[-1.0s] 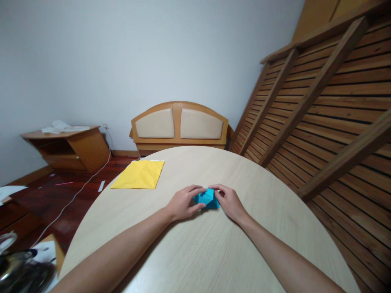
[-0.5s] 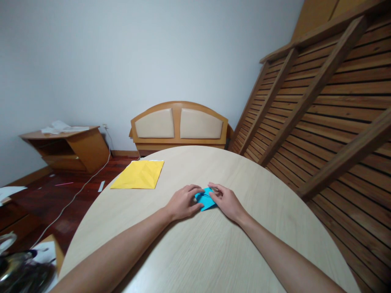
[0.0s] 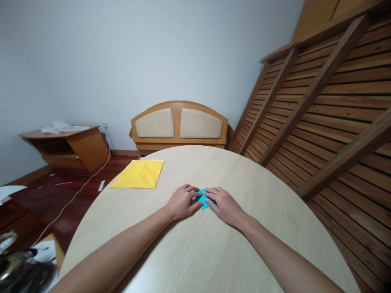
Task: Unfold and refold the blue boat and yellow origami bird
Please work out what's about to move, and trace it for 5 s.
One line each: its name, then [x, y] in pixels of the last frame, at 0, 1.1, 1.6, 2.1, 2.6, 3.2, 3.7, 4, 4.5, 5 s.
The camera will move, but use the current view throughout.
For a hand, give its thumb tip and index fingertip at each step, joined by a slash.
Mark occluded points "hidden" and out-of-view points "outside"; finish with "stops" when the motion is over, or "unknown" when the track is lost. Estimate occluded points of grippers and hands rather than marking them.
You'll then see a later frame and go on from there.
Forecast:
right hand: [206, 201]/[201, 194] [210, 212]/[203, 194] [209, 213]/[203, 202] [209, 214]/[203, 208] unknown

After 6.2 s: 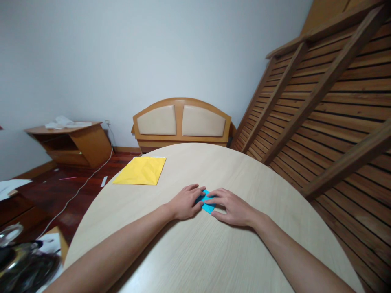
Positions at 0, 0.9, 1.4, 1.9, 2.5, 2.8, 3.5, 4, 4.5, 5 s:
left hand: [204, 204]/[208, 196] [204, 208]/[205, 200] [204, 207]/[203, 206] [204, 205]/[204, 204] [198, 205]/[203, 204] [199, 205]/[202, 205] [199, 204]/[205, 204] [201, 202]/[201, 204] [201, 199]/[202, 204] [201, 198]/[206, 198]
right hand: [213, 213]/[203, 204] [209, 208]/[206, 203] [209, 210]/[206, 203] [213, 204]/[204, 203] [212, 204]/[206, 205] [214, 205]/[208, 203] [212, 205]/[208, 206] [211, 198]/[208, 198] [212, 194]/[207, 194] [212, 193]/[205, 191]

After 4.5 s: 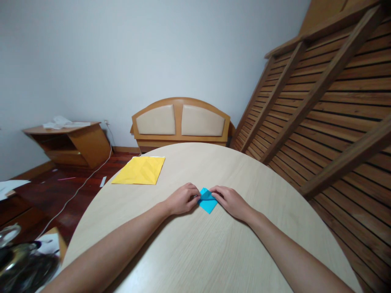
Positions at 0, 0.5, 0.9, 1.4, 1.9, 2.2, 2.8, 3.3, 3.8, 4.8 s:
left hand: [200, 199]/[200, 203] [200, 197]/[205, 197] [199, 195]/[203, 188] [200, 196]/[207, 195] [201, 204]/[209, 197] [202, 209]/[210, 200] [203, 210]/[209, 199] [200, 206]/[207, 197] [198, 200]/[207, 195] [201, 203]/[208, 192]
right hand: [211, 194]/[206, 193] [211, 192]/[204, 190] [211, 193]/[204, 185] [210, 194]/[202, 192] [209, 199]/[202, 192] [211, 199]/[203, 195] [218, 204]/[209, 200] [217, 203]/[208, 197] [215, 202]/[207, 196] [215, 194]/[210, 194]

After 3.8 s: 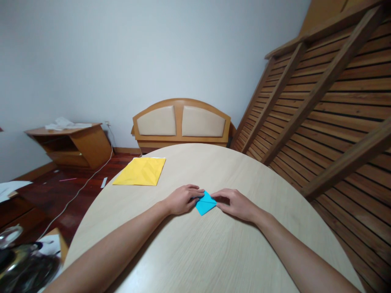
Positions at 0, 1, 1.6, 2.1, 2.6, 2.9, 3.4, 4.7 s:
blue origami paper: [206, 203] [206, 198] [207, 192] [209, 196] stops
left hand: [199, 201]/[208, 196] [202, 204]/[208, 193] [197, 190]/[200, 190] [193, 192]/[207, 189] [195, 198]/[209, 191] [198, 198]/[209, 191] [199, 196]/[204, 196] [204, 194]/[202, 196]
right hand: [216, 203]/[207, 197] [216, 195]/[211, 195] [218, 193]/[213, 194] [218, 195]/[207, 190] [216, 195]/[206, 188] [213, 193]/[207, 190] [210, 194]/[208, 195] [213, 190]/[208, 186]

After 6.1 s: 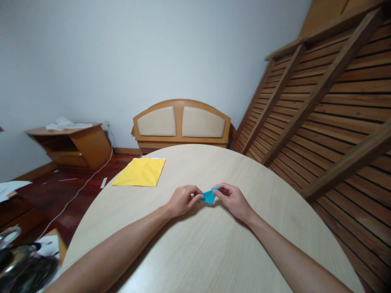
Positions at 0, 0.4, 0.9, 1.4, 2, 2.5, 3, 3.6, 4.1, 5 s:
left hand: [202, 196]/[202, 198] [203, 199]/[202, 201] [203, 201]/[202, 203] [202, 197]/[201, 198] [205, 200]/[206, 198] [204, 200]/[205, 198] [206, 201]/[208, 190] [205, 200]/[207, 185] stops
right hand: [212, 191]/[211, 192] [212, 190]/[211, 191] [210, 197]/[209, 199] [214, 188]/[214, 187] [209, 193]/[210, 189] [208, 194]/[206, 191] [206, 196]/[207, 191] [208, 195]/[207, 191] [209, 195]/[206, 189] [214, 197]/[202, 191]

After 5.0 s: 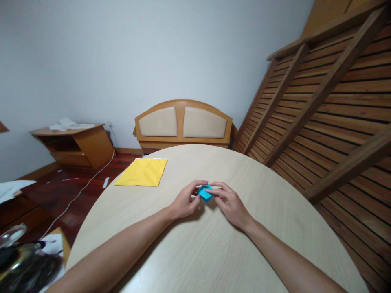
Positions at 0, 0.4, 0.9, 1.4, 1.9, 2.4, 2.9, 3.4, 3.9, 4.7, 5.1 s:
blue origami paper: [205, 193] [206, 192] [206, 194] [207, 194] [208, 191] [207, 191] [210, 197] [209, 200] stops
left hand: [203, 198]/[208, 184] [206, 195]/[207, 183] [206, 193]/[205, 183] [206, 193]/[205, 184] [207, 196]/[207, 195] [206, 194]/[207, 195] [206, 197]/[209, 198] stops
right hand: [217, 197]/[204, 191] [217, 196]/[204, 192] [212, 197]/[208, 196] [207, 201]/[207, 188] [208, 198]/[208, 186] [208, 199]/[208, 188] [210, 196]/[208, 195] [210, 196]/[210, 199] [210, 196]/[208, 192] [211, 196]/[209, 198] [212, 198]/[211, 199]

